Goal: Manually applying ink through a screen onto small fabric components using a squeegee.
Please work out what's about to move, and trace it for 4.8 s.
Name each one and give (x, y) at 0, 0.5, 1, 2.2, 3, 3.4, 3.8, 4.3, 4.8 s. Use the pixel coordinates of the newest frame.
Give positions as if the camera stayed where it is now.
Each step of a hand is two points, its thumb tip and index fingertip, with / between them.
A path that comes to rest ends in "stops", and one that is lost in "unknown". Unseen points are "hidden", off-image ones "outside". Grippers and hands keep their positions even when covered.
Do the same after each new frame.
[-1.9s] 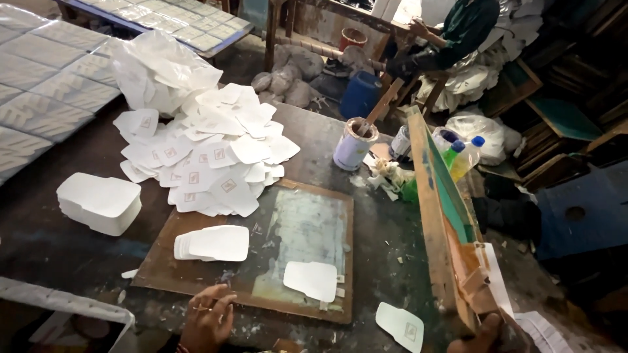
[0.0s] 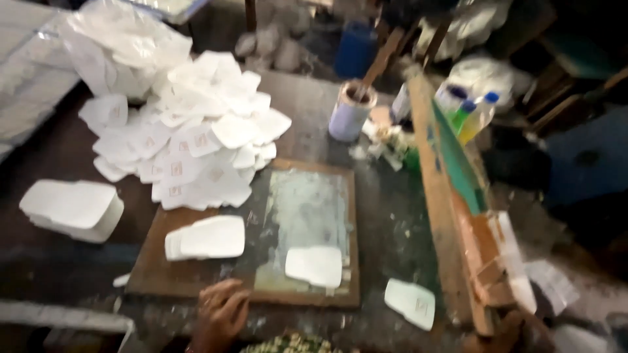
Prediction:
wooden printing screen with green mesh: hidden (450, 200) (437, 197) (390, 230) (387, 233) (386, 233) (385, 227) (385, 229) (381, 234)
small squeegee: hidden (496, 284) (461, 282) (364, 229) (326, 265) (336, 290) (385, 293) (352, 264) (324, 286)
white fabric piece: (314, 266) (308, 264) (291, 262) stops
left hand: (248, 303)/(246, 294) (329, 290)/(333, 278) (334, 305)/(343, 299) (306, 323)/(292, 308) (308, 325)/(292, 309) (305, 326)/(288, 310) (305, 327)/(287, 311) (305, 323)/(283, 312) (301, 328)/(281, 321)

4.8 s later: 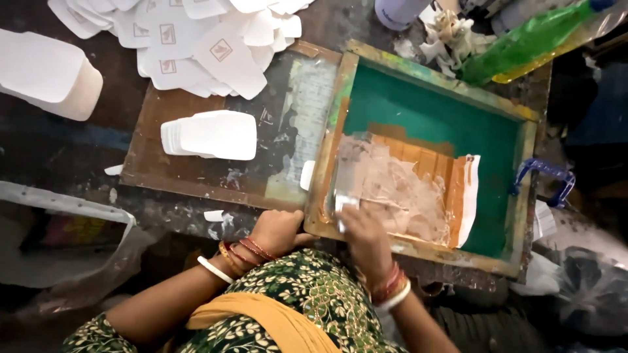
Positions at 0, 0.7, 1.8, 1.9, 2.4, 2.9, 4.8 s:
wooden printing screen with green mesh: (422, 159) hidden (515, 137) (517, 142) (508, 143) (433, 158) (504, 134)
small squeegee: (347, 206) hidden (535, 252) (544, 253) (533, 246) (357, 194) (523, 239)
white fabric piece: (308, 176) (347, 182) hidden hidden hidden hidden hidden
white fabric piece: (220, 133) (220, 133) (302, 168) (320, 161) (327, 175) outside outside
white fabric piece: hidden hidden (219, 134) (219, 134) (219, 134) (219, 134) (311, 164)
left hand: (315, 239)/(294, 227) (326, 166)/(326, 158) (325, 196)/(332, 184) (335, 188)/(348, 176) (337, 206)/(350, 197) (317, 241)/(295, 222) (327, 189)/(335, 180)

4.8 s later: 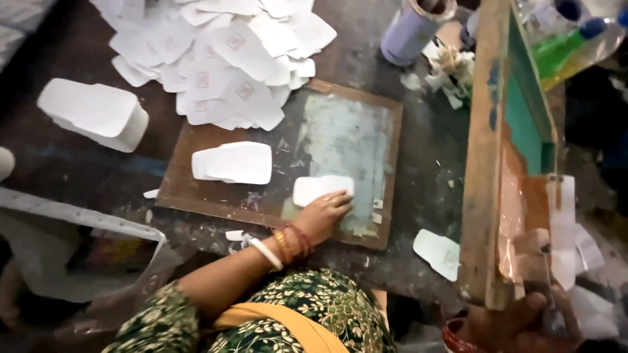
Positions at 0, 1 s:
wooden printing screen with green mesh: (505, 157) (445, 184)
small squeegee: (535, 260) (376, 232)
left hand: (341, 215)/(348, 206) (335, 253)/(327, 251)
right hand: (533, 304)/(549, 298) (380, 243)/(383, 231)

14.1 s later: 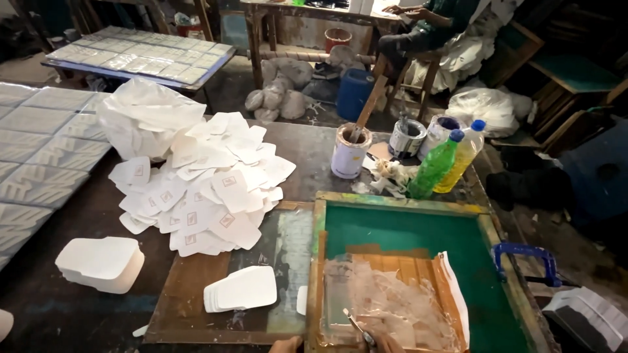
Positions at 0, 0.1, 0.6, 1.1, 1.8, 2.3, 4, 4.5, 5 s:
wooden printing screen with green mesh: (412, 282) (411, 281) (413, 282) (408, 266) (396, 263) (394, 262) (418, 210) (418, 222) (402, 238)
small squeegee: (358, 327) (356, 325) (357, 326) (387, 305) (333, 272) (337, 321) (454, 284) (465, 298) (408, 311)
white fabric piece: (245, 287) (245, 287) (245, 287) (245, 287) (245, 287) (245, 287) (291, 282) (321, 293) (321, 295)
left hand: (301, 344)/(304, 337) (301, 344)/(304, 336) (303, 350)/(303, 341) outside/(310, 343) outside/(300, 352) outside (312, 306)/(316, 294) (339, 321)/(348, 308) (339, 347)/(346, 341)
right hand: (364, 331)/(366, 322) (364, 331)/(365, 323) (364, 336)/(365, 326) (394, 315)/(397, 312) (334, 283)/(340, 280) (348, 341)/(341, 327) (475, 317)/(485, 316) (475, 325)/(494, 326) (411, 321)/(417, 315)

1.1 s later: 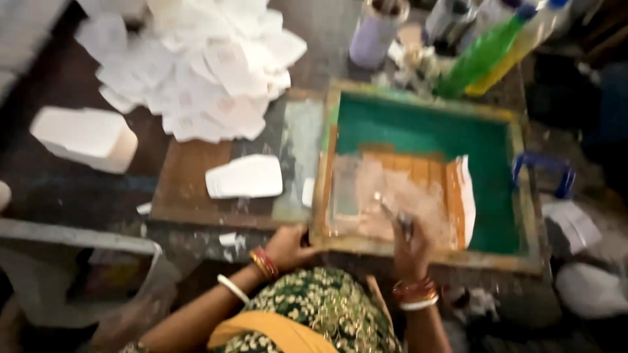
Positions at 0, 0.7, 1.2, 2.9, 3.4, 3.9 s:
wooden printing screen with green mesh: (424, 176) (411, 172) (410, 171) (462, 115) (458, 130) (430, 146)
small squeegee: (392, 211) (342, 176) (342, 222) (483, 202) (491, 217) (421, 222)
white fabric piece: (249, 176) (249, 176) (249, 176) (296, 181) (327, 194) (328, 197)
left hand: (325, 250)/(312, 237) (324, 253)/(302, 244) (323, 255)/(300, 247) (316, 205)/(321, 194) (342, 221)/(352, 210) (342, 244)/(349, 240)
right hand: (398, 221)/(401, 218) (342, 186)/(349, 184) (351, 240)/(346, 228) (500, 237)/(509, 235) (500, 244)/(516, 246) (422, 231)/(430, 226)

